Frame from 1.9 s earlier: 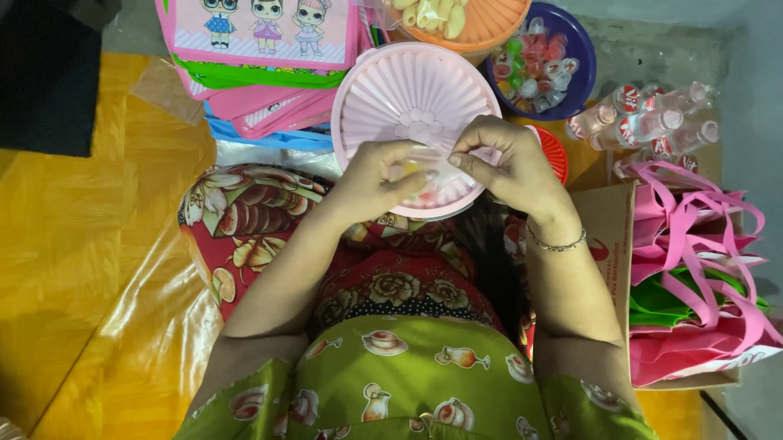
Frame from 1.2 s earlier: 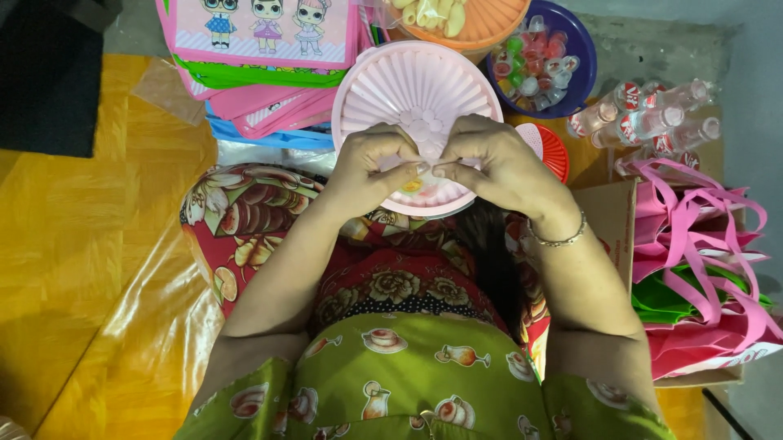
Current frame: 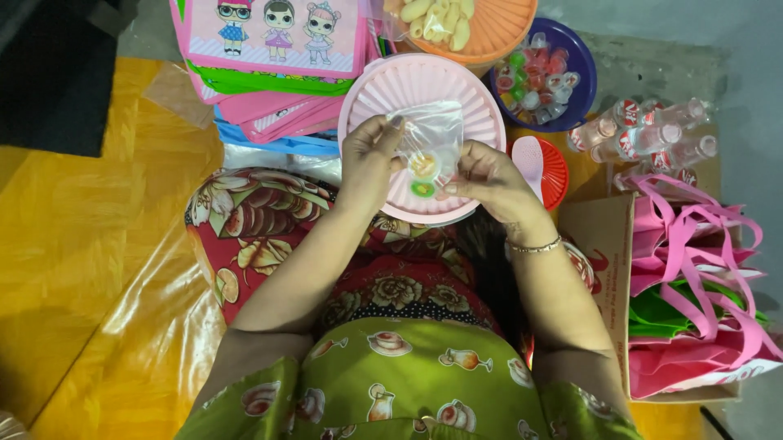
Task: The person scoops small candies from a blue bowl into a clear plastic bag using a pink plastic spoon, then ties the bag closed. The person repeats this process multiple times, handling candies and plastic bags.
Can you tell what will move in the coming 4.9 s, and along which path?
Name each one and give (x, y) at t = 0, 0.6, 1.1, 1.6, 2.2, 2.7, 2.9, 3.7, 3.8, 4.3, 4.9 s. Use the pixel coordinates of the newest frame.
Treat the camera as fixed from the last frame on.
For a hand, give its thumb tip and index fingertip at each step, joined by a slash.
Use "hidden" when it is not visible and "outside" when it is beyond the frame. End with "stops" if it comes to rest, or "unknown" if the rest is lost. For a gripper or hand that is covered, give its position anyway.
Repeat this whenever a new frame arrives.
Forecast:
clear plastic bag of jelly candies: (426, 149) (428, 123) (436, 108) (474, 57) (477, 30) stops
left hand: (401, 121)/(403, 132) (461, 155)/(438, 122) (456, 128)/(442, 120) (459, 35)/(452, 37) (447, 8)/outside (441, 7)/outside (359, 42)/(358, 34) (296, 177)/(301, 176) (329, 192)/(318, 174) (327, 170)/(329, 167) (310, 152)/(309, 152)
right hand: (444, 190)/(443, 162) (464, 151)/(460, 120) (460, 124)/(464, 101) (498, 38)/(502, 34) (491, 13)/(500, 10) (520, 35)/(523, 17) (531, 74)/(533, 68) (515, 184)/(517, 186) (513, 186)/(513, 186) (482, 193)/(485, 194) (476, 193)/(477, 197)

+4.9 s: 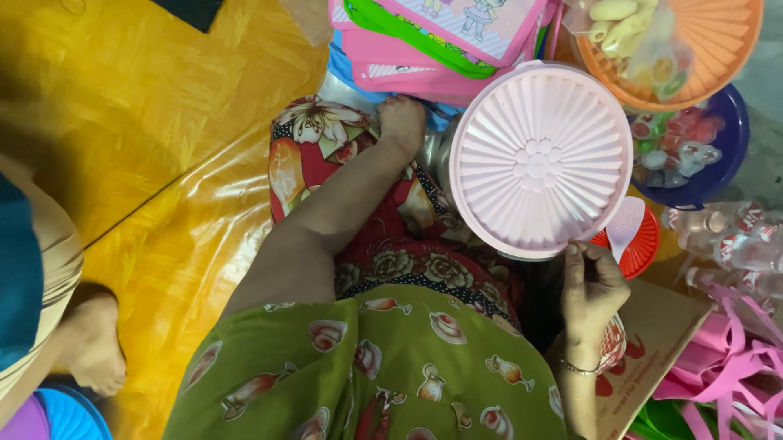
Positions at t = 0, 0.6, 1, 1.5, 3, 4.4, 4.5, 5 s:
empty clear plastic bag: hidden hidden hidden hidden (551, 232) (573, 250) (573, 251) (563, 238)
left hand: (409, 111)/(406, 111) (415, 116)/(412, 115) (414, 119)/(412, 120) (412, 111)/(409, 110) (511, 239)/(577, 180) (582, 273)/(595, 226) (590, 276)/(598, 226) (565, 263)/(576, 207)
right hand: (573, 245)/(572, 249) (570, 239)/(570, 245) (570, 239)/(569, 244) (573, 242)/(570, 246) (595, 230)/(597, 231) (579, 256)/(584, 248) (585, 255)/(584, 252) (589, 239)/(581, 236)

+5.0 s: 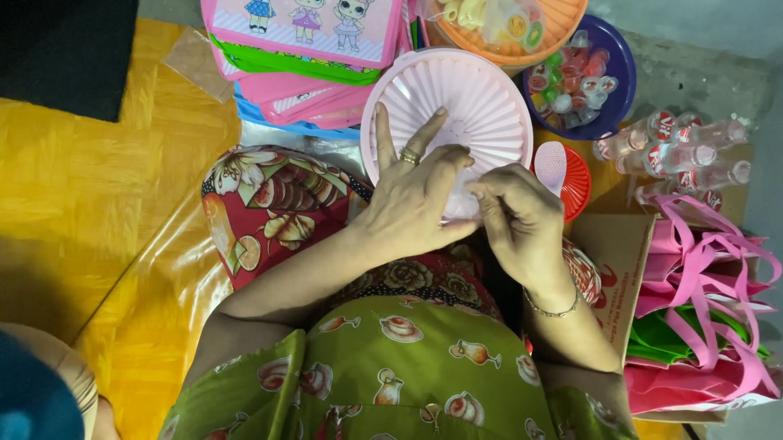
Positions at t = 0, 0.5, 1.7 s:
empty clear plastic bag: (462, 196) (456, 187) (447, 203)
left hand: (479, 218)/(460, 165) (475, 199)/(462, 155) (449, 182)/(454, 151)
right hand: (481, 189)/(473, 188) (456, 186)/(460, 184) (447, 193)/(451, 192)

